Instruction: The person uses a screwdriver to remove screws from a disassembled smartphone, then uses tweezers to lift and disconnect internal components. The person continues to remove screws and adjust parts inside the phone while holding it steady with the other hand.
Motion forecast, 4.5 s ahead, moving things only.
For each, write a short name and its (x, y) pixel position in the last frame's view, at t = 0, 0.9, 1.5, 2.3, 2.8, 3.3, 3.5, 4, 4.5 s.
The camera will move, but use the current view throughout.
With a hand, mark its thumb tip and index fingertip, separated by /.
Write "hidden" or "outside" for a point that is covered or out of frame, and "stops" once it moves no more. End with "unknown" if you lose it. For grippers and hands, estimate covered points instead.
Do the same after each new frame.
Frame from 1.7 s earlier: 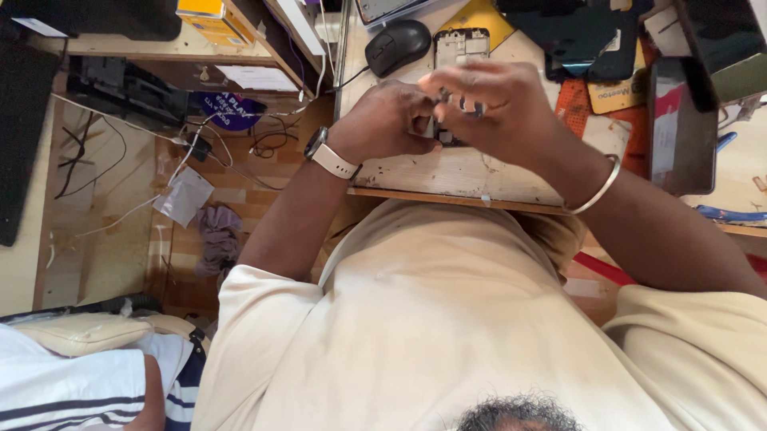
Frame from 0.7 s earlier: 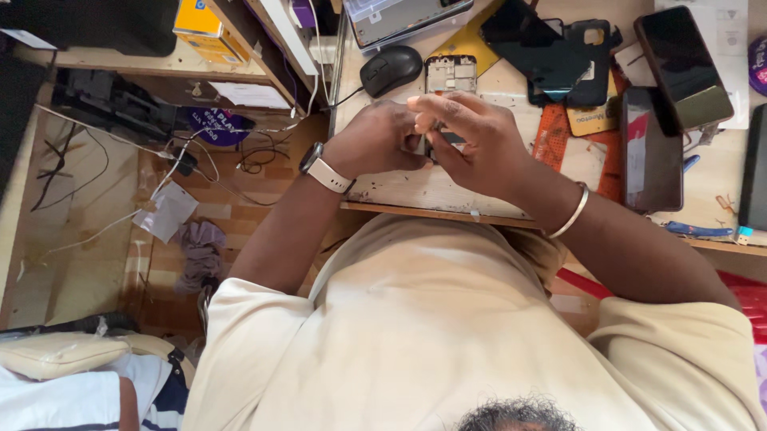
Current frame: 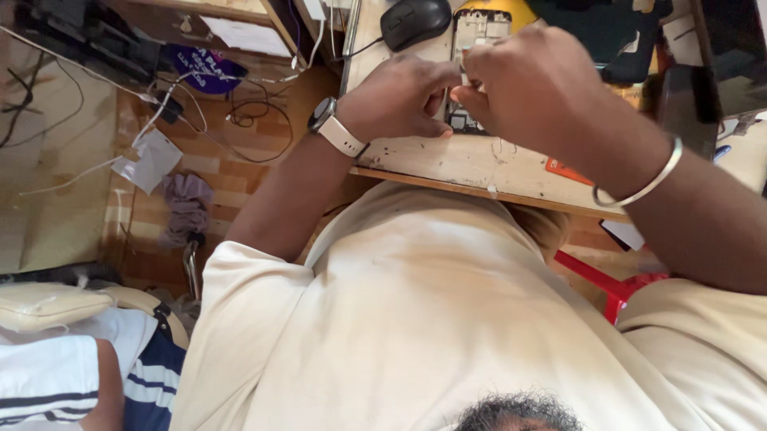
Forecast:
left hand: (442, 133)/(455, 92) (448, 121)/(446, 105) (449, 120)/(456, 113) (441, 119)/(444, 117) (443, 118)/(447, 114) (446, 113)/(445, 110) (450, 109)/(451, 105) stops
right hand: (466, 100)/(486, 86) (478, 108)/(444, 88) (480, 109)/(472, 104) (520, 127)/(518, 109) (532, 117)/(534, 98) (496, 131)/(515, 118) (513, 124)/(499, 124) (500, 127)/(516, 115) (504, 113)/(499, 104)

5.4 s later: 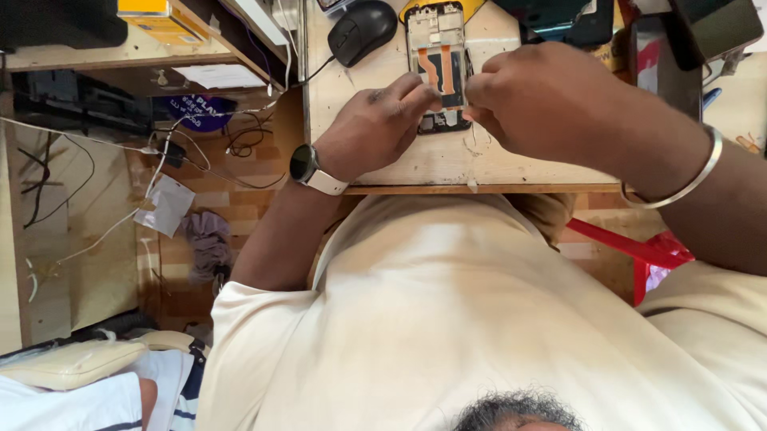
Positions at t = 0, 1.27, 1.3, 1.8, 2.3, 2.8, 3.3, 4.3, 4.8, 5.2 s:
silver precision screwdriver: hidden (480, 64) (477, 64) (435, 66) (430, 72) (424, 73) (418, 75) (427, 80) (416, 80) hidden
left hand: (417, 119)/(434, 101) (422, 139)/(421, 102) (423, 140)/(421, 102) (425, 136)/(421, 83) (425, 137)/(421, 81) (418, 137)/(419, 82) (419, 137)/(420, 83) (419, 139)/(410, 94) (415, 119)/(417, 98) (414, 115)/(418, 98)
right hand: (478, 112)/(495, 109) (470, 82)/(473, 63) (469, 83)/(471, 65) (429, 85)/(425, 31) (424, 89)/(415, 38) (426, 94)/(410, 40) (418, 96)/(405, 39) (426, 93)/(407, 45) (411, 108)/(399, 49) (416, 98)/(388, 49)

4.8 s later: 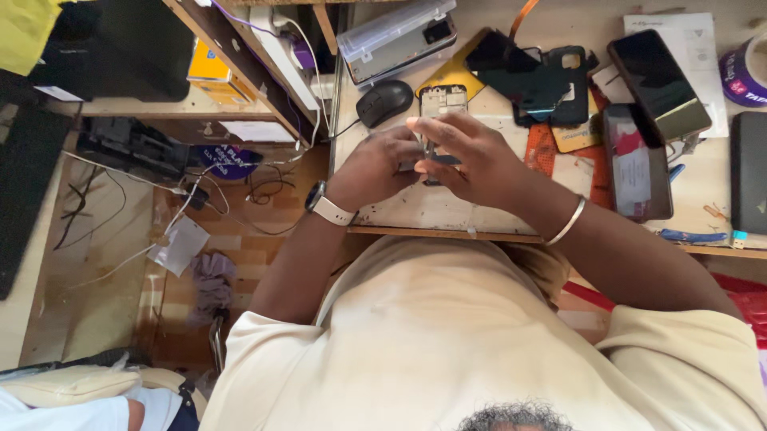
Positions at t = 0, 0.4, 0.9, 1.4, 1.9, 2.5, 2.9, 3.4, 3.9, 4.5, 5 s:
silver precision screwdriver: (425, 146) hidden hidden hidden hidden (426, 140) (437, 135) (456, 115) (472, 99) (465, 166) (465, 164)
left hand: (423, 179)/(426, 162) (422, 176)/(426, 162) (415, 175)/(421, 165) (421, 173)/(422, 163) (422, 175)/(427, 164) (423, 174)/(426, 162) (423, 175)/(427, 166) (420, 172)/(420, 167) (416, 172)/(402, 164) (430, 200)/(431, 168) (431, 200)/(431, 173)
right hand: (420, 168)/(412, 121) (424, 160)/(403, 121) (411, 168)/(398, 126) (420, 163)/(412, 114) (419, 168)/(411, 123) (420, 162)/(412, 109) (434, 145)/(427, 101) (449, 121)/(460, 69) (464, 115)/(480, 69) (464, 200)/(458, 161) (467, 199)/(475, 173)

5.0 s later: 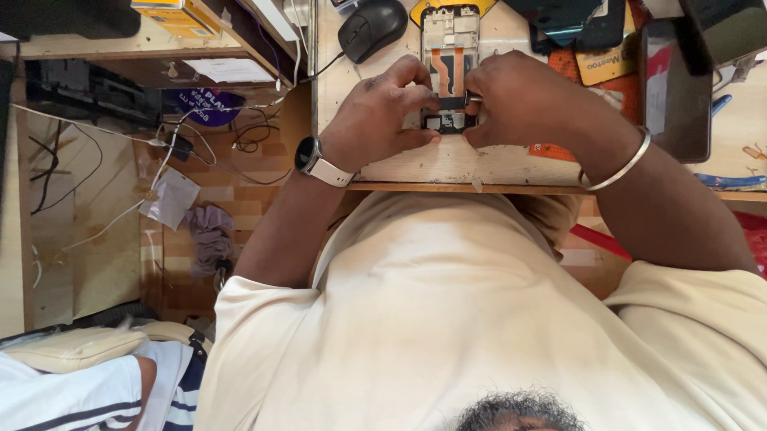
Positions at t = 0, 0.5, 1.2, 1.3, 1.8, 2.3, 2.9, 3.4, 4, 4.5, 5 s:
silver precision screwdriver: (472, 98) (470, 98) (475, 89) (484, 53) (465, 101) (458, 99) (451, 96) (454, 94) (503, 67) (485, 86) (486, 95)
right hand: (473, 139)/(484, 108) (472, 141)/(482, 111) (459, 127)/(482, 96) (474, 73)/(508, 73) (467, 135)/(466, 100) (463, 135)/(458, 96) (461, 120)/(459, 99) (462, 128)/(462, 101) (485, 69)/(501, 40) (471, 90)/(488, 74) (472, 117)/(469, 80)

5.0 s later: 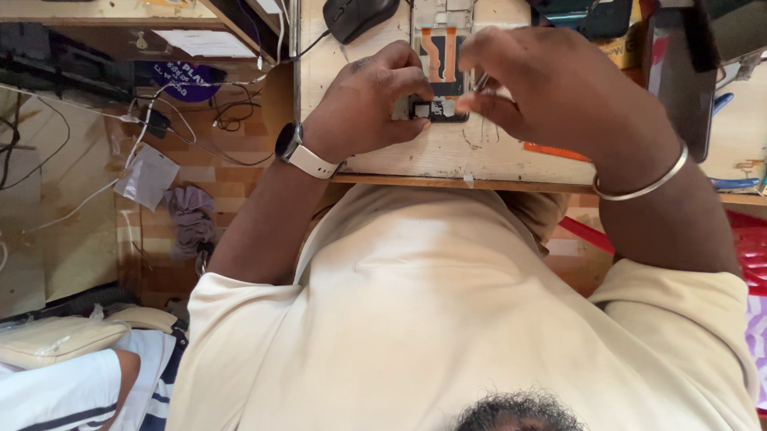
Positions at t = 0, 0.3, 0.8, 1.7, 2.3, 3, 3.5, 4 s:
silver precision screwdriver: (482, 83) (484, 82) (481, 82) (461, 98) (461, 98) (450, 113) (451, 128) (452, 117)
right hand: (466, 106)/(464, 66) (461, 106)/(460, 61) (458, 111)/(456, 58) (455, 131)/(460, 91) (457, 127)/(462, 91) (456, 131)/(459, 97) (457, 137)/(455, 108) (460, 123)/(460, 102)

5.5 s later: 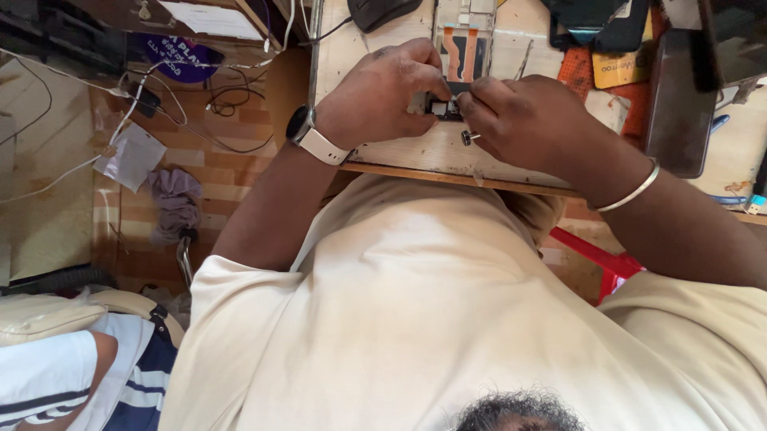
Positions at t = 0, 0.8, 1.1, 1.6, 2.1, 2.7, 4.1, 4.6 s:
disassembled smartphone: (463, 53) (462, 52) (460, 53) (460, 53) (462, 51) (453, 52) (455, 46) (455, 35)
silver precision screwdriver: (475, 136) (463, 139) (455, 139) (475, 132) (503, 89) (478, 99) (531, 51) (540, 43)
left hand: (431, 123)/(440, 97) (431, 125)/(438, 99) (430, 124)/(438, 98) (431, 121)/(440, 104) (431, 125)/(446, 93) (431, 126)/(441, 98) (466, 125)/(465, 94) (468, 113)/(464, 82)
right hand: (479, 129)/(467, 100) (479, 126)/(463, 99) (478, 128)/(463, 95) (482, 135)/(466, 100) (481, 133)/(481, 83) (466, 129)/(479, 93) (516, 46)/(540, 27) (528, 28)/(551, 25)

